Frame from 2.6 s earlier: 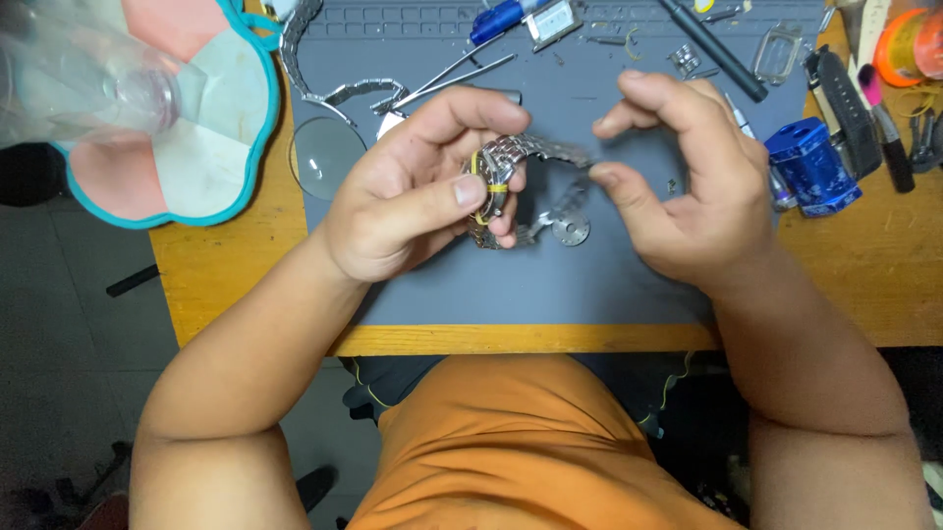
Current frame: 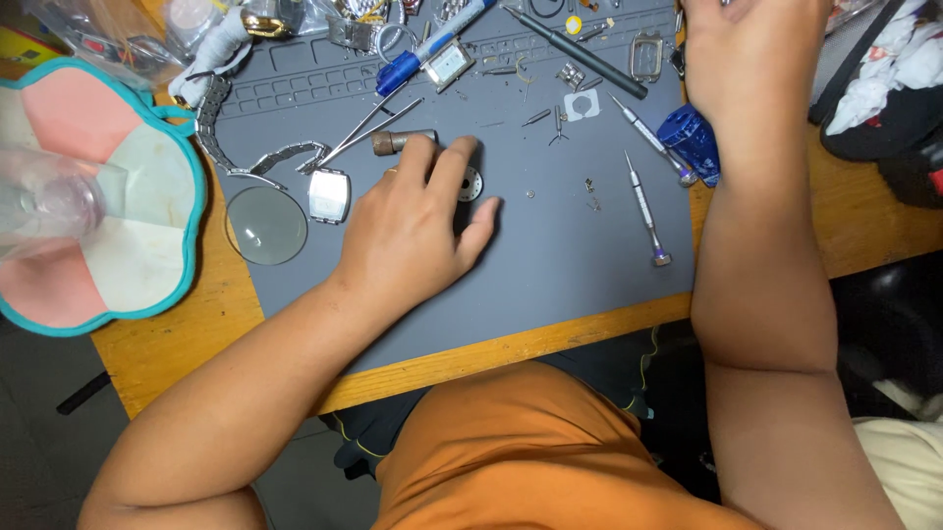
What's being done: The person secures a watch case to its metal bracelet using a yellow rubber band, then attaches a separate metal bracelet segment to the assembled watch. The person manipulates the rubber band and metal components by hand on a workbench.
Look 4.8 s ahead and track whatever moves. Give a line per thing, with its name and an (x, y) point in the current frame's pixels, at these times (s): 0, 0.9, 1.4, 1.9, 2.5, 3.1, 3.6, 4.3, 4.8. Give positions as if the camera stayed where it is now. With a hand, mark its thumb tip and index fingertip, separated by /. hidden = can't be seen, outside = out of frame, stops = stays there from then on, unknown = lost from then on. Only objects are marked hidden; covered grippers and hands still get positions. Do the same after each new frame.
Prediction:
silver metal bracelet watch with yellow rubber band: hidden (550, 153) (530, 144) (483, 149) (502, 139) (496, 146) (503, 143) (496, 143) (486, 148)
small round silver watch part: (467, 183) (449, 188) hidden hidden hidden hidden hidden hidden hidden
left hand: (490, 204)/(469, 147) (474, 197)/(466, 123) (456, 183)/(491, 173) (437, 157)/(455, 128) (442, 179)/(479, 153) (443, 185)/(452, 125) (449, 187)/(465, 128) (455, 178)/(452, 146) (431, 159)/(446, 155)
right hand: outside/(734, 16) (597, 164)/(575, 168) (583, 89)/(519, 109) (543, 141)/(510, 111) (554, 122)/(546, 59) (506, 233)/(488, 184) (500, 220)/(495, 197) (502, 212)/(504, 194) (501, 220)/(498, 199)

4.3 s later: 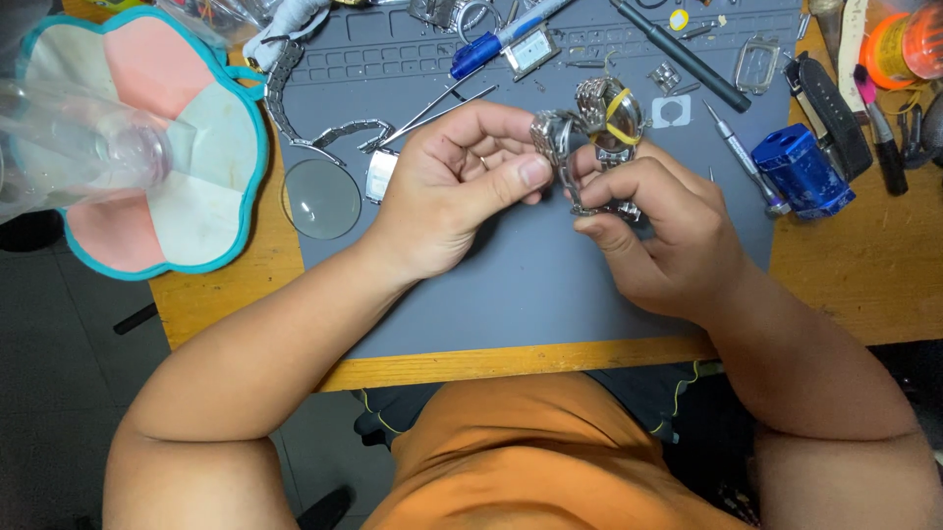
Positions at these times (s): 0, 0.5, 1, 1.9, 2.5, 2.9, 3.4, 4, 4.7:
silver metal bracelet watch with yellow rubber band: (592, 140) (580, 144) (569, 140) (548, 134) (567, 152) (570, 161) (562, 158) (559, 157) (566, 164)
left hand: (540, 172)/(543, 136) (519, 149)/(535, 146) (513, 147)/(535, 158) (534, 168)/(526, 120) (557, 201)/(554, 145) (561, 213)/(555, 184) (555, 194)/(542, 172) (548, 189)/(540, 159) (556, 206)/(549, 180)
right hand: (586, 217)/(588, 196) (583, 225)/(580, 200) (582, 229)/(575, 203) (590, 221)/(583, 199) (573, 238)/(604, 198) (575, 220)/(603, 185) (567, 222)/(599, 193) (567, 224)/(595, 200) (578, 213)/(611, 176)

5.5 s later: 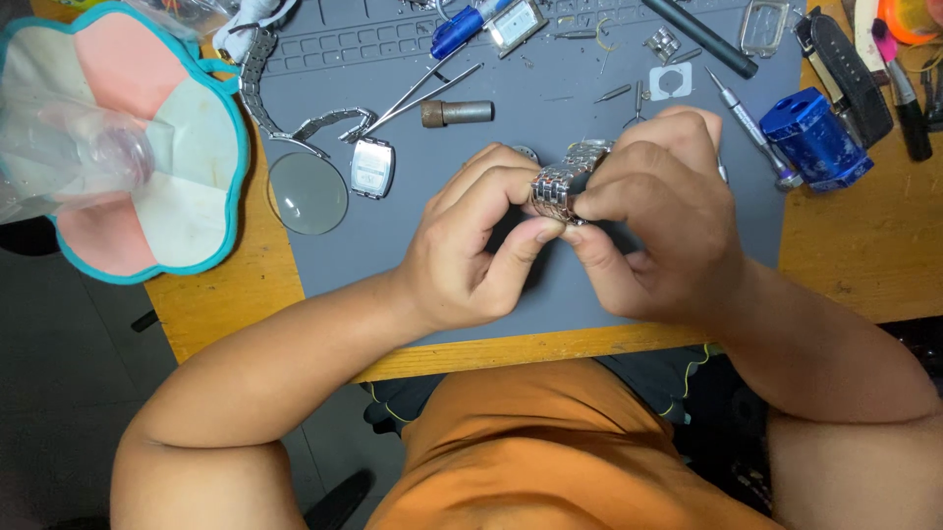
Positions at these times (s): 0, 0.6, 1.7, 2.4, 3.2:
silver metal bracelet watch with yellow rubber band: (564, 183) (541, 198) (553, 161) (583, 164) (587, 172)
left hand: (543, 217)/(552, 212) (519, 221)/(521, 220) (545, 206)/(550, 192) (559, 217)/(574, 156) (564, 223)/(559, 167)
right hand: (571, 217)/(585, 214) (554, 240)/(563, 222) (566, 198)/(580, 170) (583, 199)/(581, 185) (602, 216)/(595, 203)

